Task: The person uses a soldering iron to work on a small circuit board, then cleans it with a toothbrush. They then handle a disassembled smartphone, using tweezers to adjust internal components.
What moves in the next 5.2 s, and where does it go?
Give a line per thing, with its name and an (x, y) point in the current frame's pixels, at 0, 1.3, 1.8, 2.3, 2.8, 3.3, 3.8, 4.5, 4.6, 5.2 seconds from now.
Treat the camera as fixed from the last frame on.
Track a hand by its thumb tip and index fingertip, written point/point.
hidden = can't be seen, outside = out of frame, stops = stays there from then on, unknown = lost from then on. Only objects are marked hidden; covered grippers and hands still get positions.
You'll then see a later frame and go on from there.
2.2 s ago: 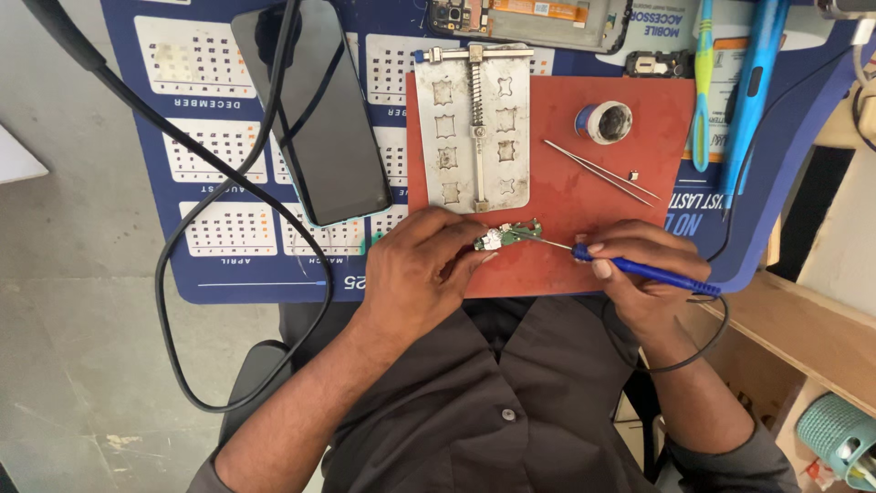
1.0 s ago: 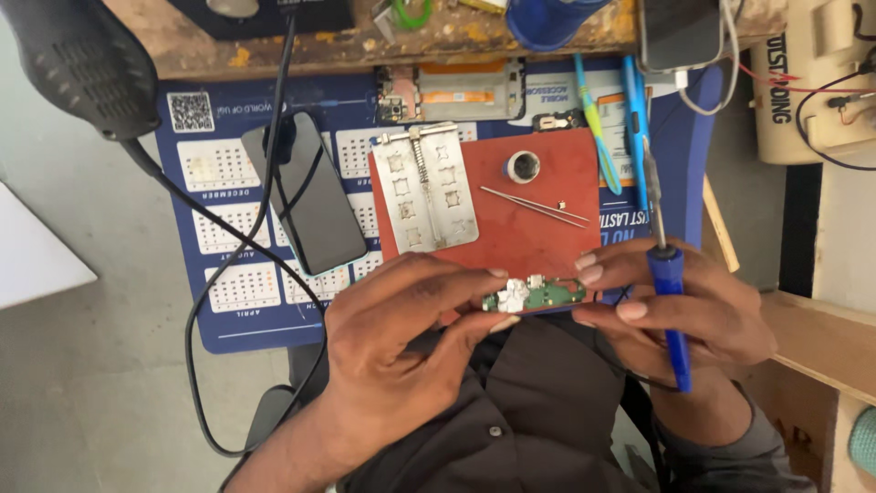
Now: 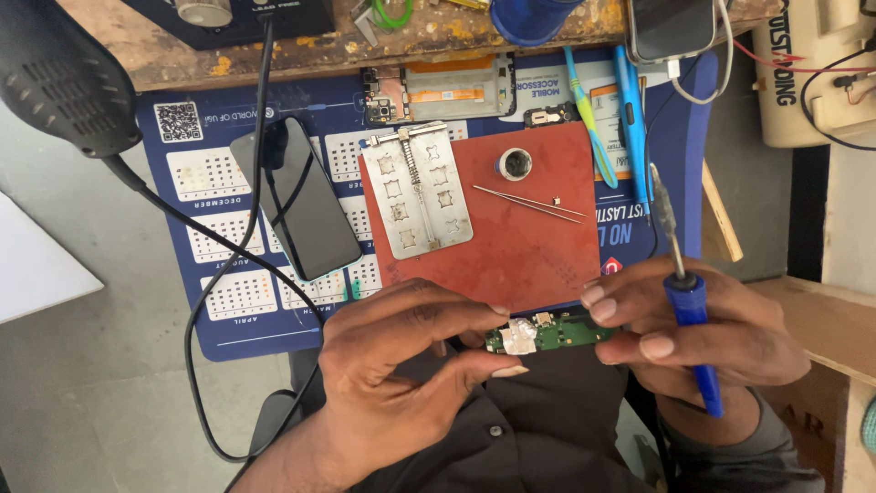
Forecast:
small green circuit board: (550, 333) (464, 282) stops
dark blue soldering iron: (686, 294) (586, 271) (565, 282) stops
left hand: (513, 361)/(495, 317) (447, 303)/(441, 279) stops
right hand: (615, 362)/(648, 331) (578, 273)/(576, 263) (542, 275)/(547, 274) stops

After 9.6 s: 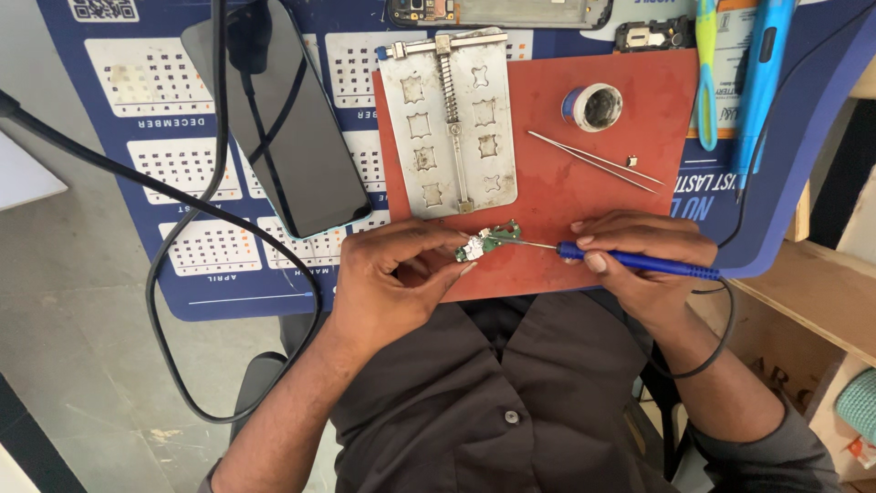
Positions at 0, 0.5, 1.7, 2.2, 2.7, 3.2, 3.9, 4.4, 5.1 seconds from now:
dark blue soldering iron: (612, 256) (611, 255) (611, 259) (612, 255) (612, 254) (611, 257) (610, 258) (637, 251) (652, 247)
right hand: (585, 244)/(588, 241) (583, 242)/(589, 241) (583, 246)/(585, 244) (583, 244)/(587, 241) (585, 242)/(586, 240) (584, 243)/(585, 241) (583, 244)/(586, 243) (636, 248)/(626, 241) (629, 251)/(644, 231)

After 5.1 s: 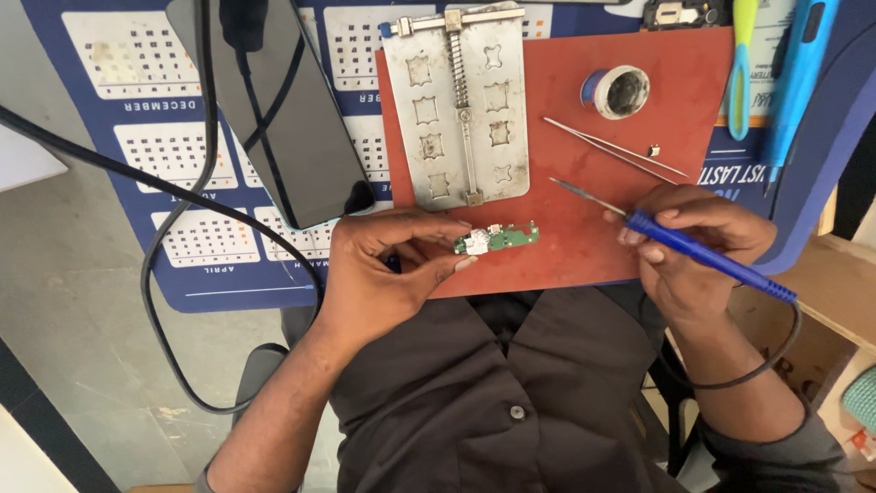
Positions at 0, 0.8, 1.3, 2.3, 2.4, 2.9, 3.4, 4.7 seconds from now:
small green circuit board: (497, 240) (494, 259) (492, 258) (493, 259) (493, 259) (491, 259) (491, 261) (497, 233)
dark blue soldering iron: (673, 240) (628, 253) (625, 252) (625, 254) (625, 254) (623, 256) (622, 258) (645, 259)
right hand: (649, 243)/(665, 221) (593, 248)/(598, 242) (587, 245)/(594, 241) (587, 244)/(594, 239) (587, 246)/(594, 241) (588, 251)/(593, 244) (584, 250)/(588, 243) (623, 258)/(634, 242)

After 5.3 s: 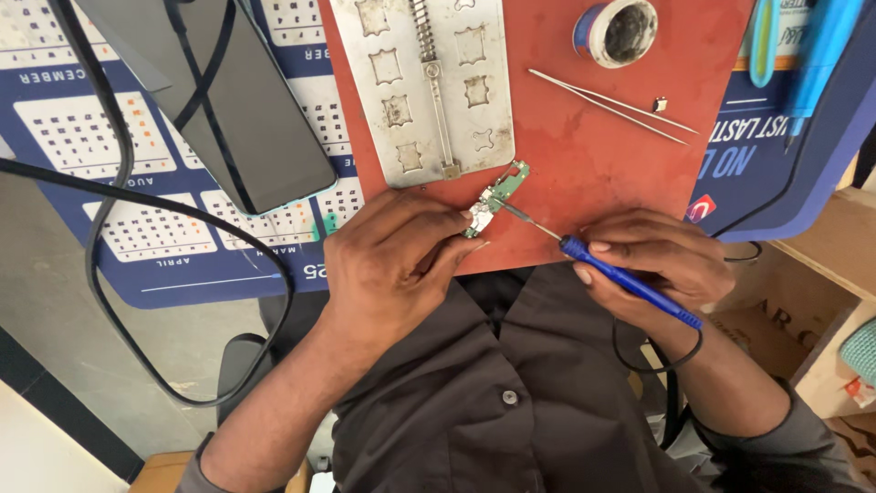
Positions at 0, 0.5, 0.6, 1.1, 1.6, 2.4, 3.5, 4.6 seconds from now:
small green circuit board: (495, 199) (496, 200) (495, 199) (493, 199) (493, 199) (493, 200) (494, 201) (490, 222)
dark blue soldering iron: (597, 262) (599, 260) (595, 258) (599, 257) (600, 257) (601, 256) (611, 258) (650, 241)
left hand: (477, 238)/(463, 220) (478, 237)/(462, 221) (477, 238)/(461, 222) (476, 237)/(459, 222) (475, 239)/(458, 224) (475, 239)/(458, 224) (477, 239)/(459, 224) (459, 240)/(460, 217)
right hand: (576, 254)/(597, 243) (582, 255)/(602, 241) (579, 254)/(599, 240) (579, 251)/(599, 233) (581, 254)/(602, 236) (581, 252)/(602, 235) (587, 253)/(604, 239) (645, 220)/(659, 225)

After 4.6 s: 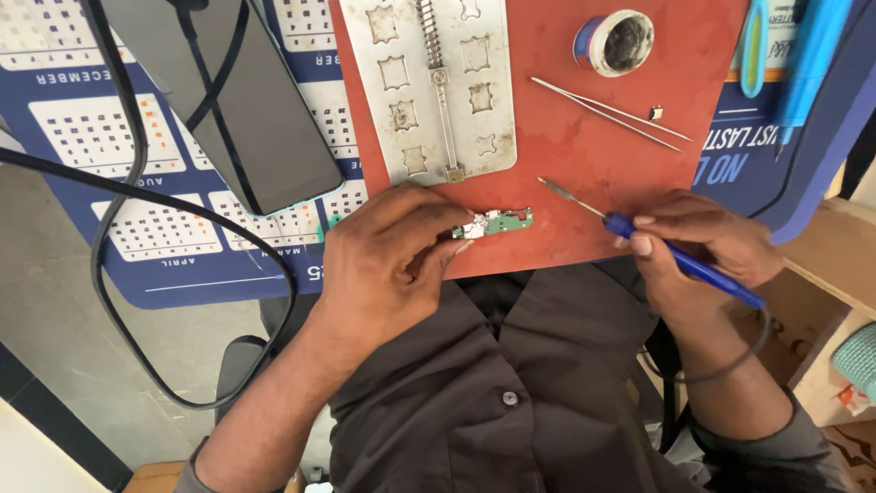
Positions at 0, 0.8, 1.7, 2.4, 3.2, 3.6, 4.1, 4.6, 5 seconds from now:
dark blue soldering iron: (646, 242) (624, 252) (623, 249) (620, 249) (617, 251) (626, 247) (621, 247) (629, 246) (664, 222)
right hand: (641, 222)/(654, 228) (598, 244)/(615, 237) (601, 237)/(612, 232) (599, 238)/(610, 230) (595, 241)/(607, 233) (606, 238)/(616, 233) (601, 237)/(612, 232) (614, 234)/(620, 232) (645, 221)/(648, 209)

